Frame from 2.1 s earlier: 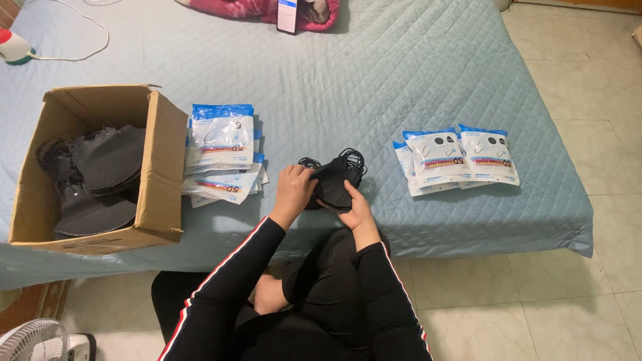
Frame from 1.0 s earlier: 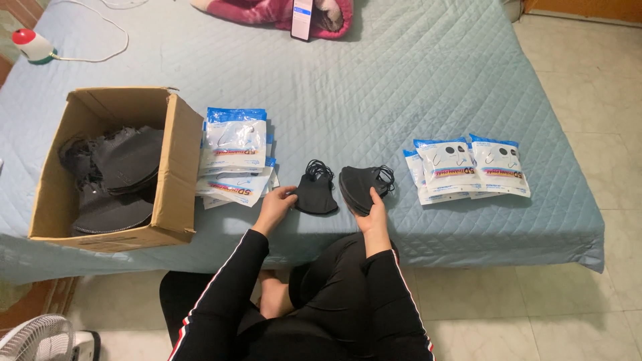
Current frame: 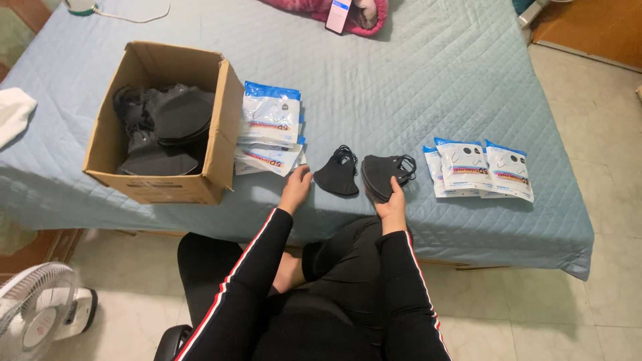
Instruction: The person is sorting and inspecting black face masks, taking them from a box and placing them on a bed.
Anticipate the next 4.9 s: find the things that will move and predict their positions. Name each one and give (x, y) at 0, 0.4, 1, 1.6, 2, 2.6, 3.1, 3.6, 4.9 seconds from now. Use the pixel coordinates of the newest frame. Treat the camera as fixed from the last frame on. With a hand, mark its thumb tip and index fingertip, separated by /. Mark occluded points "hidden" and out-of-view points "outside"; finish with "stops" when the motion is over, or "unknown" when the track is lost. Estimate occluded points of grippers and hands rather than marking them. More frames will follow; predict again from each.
stack of black face masks: (380, 174) (385, 173) (369, 171) (351, 174) (352, 179) (363, 172) (376, 171) (374, 166) (364, 169)
black face mask: hidden hidden hidden hidden (354, 171) (349, 161) (341, 168) (347, 169) (351, 166)
left hand: (309, 174)/(307, 168) (307, 183)/(306, 171) (308, 190)/(306, 177) (335, 179)/(331, 163) (331, 178)/(326, 173) (321, 157)/(322, 151) (317, 170)/(316, 162) (323, 171)/(322, 160) (345, 177)/(340, 157)
right hand: (393, 172)/(384, 172) (403, 172)/(389, 168) (387, 170)/(375, 172) (363, 172)/(353, 174) (362, 171)/(352, 173) (372, 173)/(362, 175) (388, 172)/(380, 177) (384, 167)/(374, 170) (377, 169)/(365, 170)

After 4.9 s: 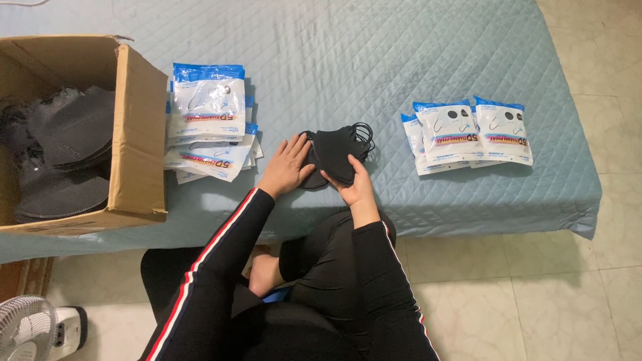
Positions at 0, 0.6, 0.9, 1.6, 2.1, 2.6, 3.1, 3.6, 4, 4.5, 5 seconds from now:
stack of black face masks: (337, 151) (326, 161) (325, 161) (333, 165) (351, 152) (346, 152) (340, 155) (340, 153) (332, 157) (328, 158) (339, 155)
left hand: (315, 165)/(309, 142) (294, 145)/(296, 133) (305, 169)/(299, 152) (288, 167)/(288, 160) (281, 166)/(283, 160) (281, 173)/(282, 163) (307, 167)/(305, 162) (290, 144)/(287, 128) (315, 171)/(301, 138) (306, 192)/(288, 146) (311, 175)/(293, 140)
right hand: (350, 151)/(340, 152) (338, 156)/(327, 156) (334, 159)/(326, 156) (338, 159)/(330, 158) (367, 152)/(359, 154) (362, 151)/(351, 153) (356, 151)/(340, 154) (357, 150)/(344, 151) (350, 156)/(345, 149) (348, 155)/(344, 148) (355, 153)/(354, 148)

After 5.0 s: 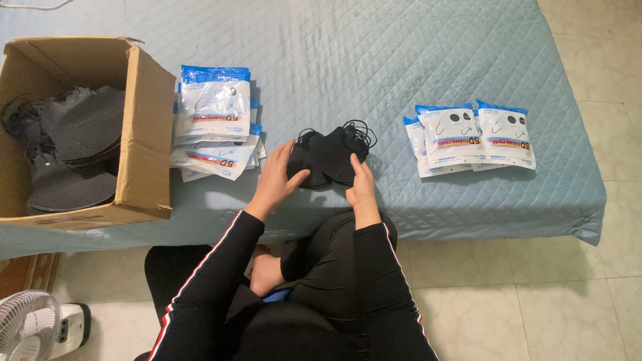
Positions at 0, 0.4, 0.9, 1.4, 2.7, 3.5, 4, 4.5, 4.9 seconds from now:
stack of black face masks: (338, 153) (332, 155) (342, 155) (356, 154) (345, 152) (338, 153) (337, 154) (343, 158) (355, 151)
black face mask: hidden hidden (300, 141) (301, 162) (307, 163) (309, 162) (309, 162) hidden hidden
black face mask: hidden hidden hidden hidden hidden hidden hidden (326, 153) (307, 136)
left hand: (310, 172)/(293, 138) (318, 165)/(306, 141) (281, 137)/(282, 135) (317, 170)/(318, 168) (326, 173)/(319, 146) (319, 155)/(310, 134) (319, 160)/(311, 138) (307, 152)/(302, 149) (286, 142)/(285, 139)
right hand: (354, 151)/(353, 147) (348, 154)/(343, 149) (352, 155)/(350, 152) (370, 155)/(369, 155) (361, 151)/(350, 152) (353, 150)/(339, 153) (351, 153)/(340, 153) (351, 153)/(342, 153) (366, 149)/(360, 153)

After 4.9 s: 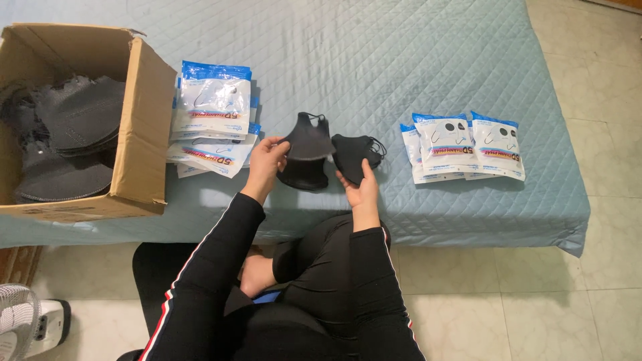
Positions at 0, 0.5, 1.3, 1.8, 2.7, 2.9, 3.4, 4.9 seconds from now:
stack of black face masks: (353, 156) (356, 157) (361, 157) (366, 156) (356, 154) (355, 153) (353, 156) (339, 157)
black face mask: (307, 139) (307, 167) (316, 170) (322, 172) (303, 168) (308, 168) stops
left hand: (286, 144)/(285, 141) (286, 165)/(284, 158) (290, 163)/(286, 154) (307, 164)/(298, 162) (283, 170)/(278, 160) (301, 174)/(306, 175) (304, 149)/(311, 130) (310, 141)/(307, 125)
right hand: (364, 156)/(357, 159) (368, 156)/(363, 160) (372, 158)/(367, 162) (377, 157)/(371, 163) (370, 154)/(361, 159) (369, 153)/(361, 159) (366, 155)/(358, 161) (360, 152)/(343, 153)

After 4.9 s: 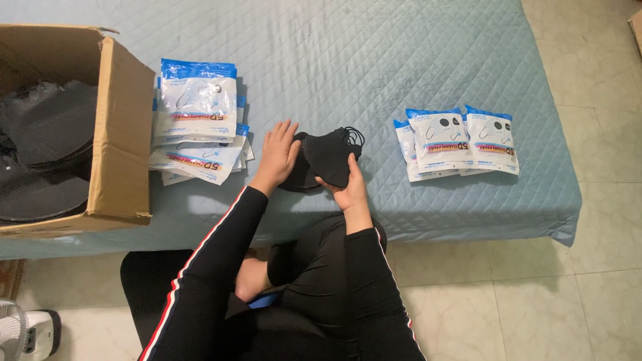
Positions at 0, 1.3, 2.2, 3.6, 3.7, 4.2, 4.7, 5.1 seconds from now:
stack of black face masks: (330, 156) (344, 156) (340, 158) (328, 165) (328, 167) (335, 158) (341, 157) (339, 154)
black face mask: hidden hidden hidden (316, 163) (315, 161) (288, 136) (293, 163) (290, 167)
left hand: (299, 141)/(296, 124) (272, 161)/(271, 154) (270, 167)/(272, 157) (304, 170)/(292, 152) (304, 170)/(294, 159) (267, 145)/(264, 140) (272, 165)/(270, 157) (275, 167)/(265, 150)
right hand: (352, 150)/(335, 151) (357, 155)/(354, 157) (355, 154)/(349, 158) (341, 155)/(329, 156) (339, 154)/(327, 156) (350, 155)/(344, 154) (358, 154)/(352, 160) (356, 152)/(354, 150)

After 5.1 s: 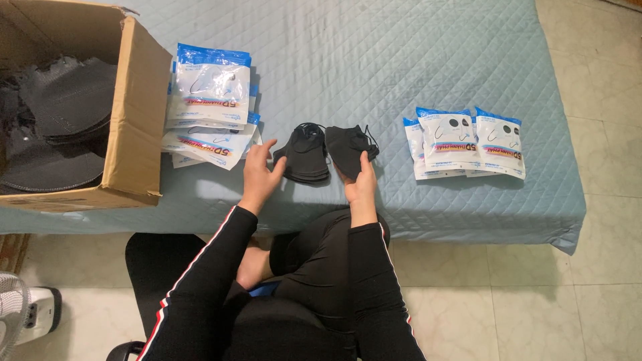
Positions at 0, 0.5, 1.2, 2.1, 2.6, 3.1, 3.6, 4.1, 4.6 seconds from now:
stack of black face masks: (347, 149) (329, 156) (342, 149) (324, 155) (329, 159) (351, 148) (346, 151) (340, 153) (333, 160)
black face mask: hidden hidden hidden hidden (315, 160) (303, 154) stops
left hand: (284, 158)/(276, 140) (305, 183)/(291, 137) (304, 174)/(288, 136) (302, 161)/(297, 141) (295, 163)/(296, 155) (281, 156)/(281, 146) (302, 180)/(286, 138) stops
right hand: (364, 148)/(362, 147) (349, 153)/(347, 150) (362, 146)/(363, 147) (339, 153)/(330, 151) (341, 154)/(332, 151) (365, 149)/(362, 149) (361, 152)/(359, 149) (355, 155)/(352, 149) (344, 152)/(350, 153)

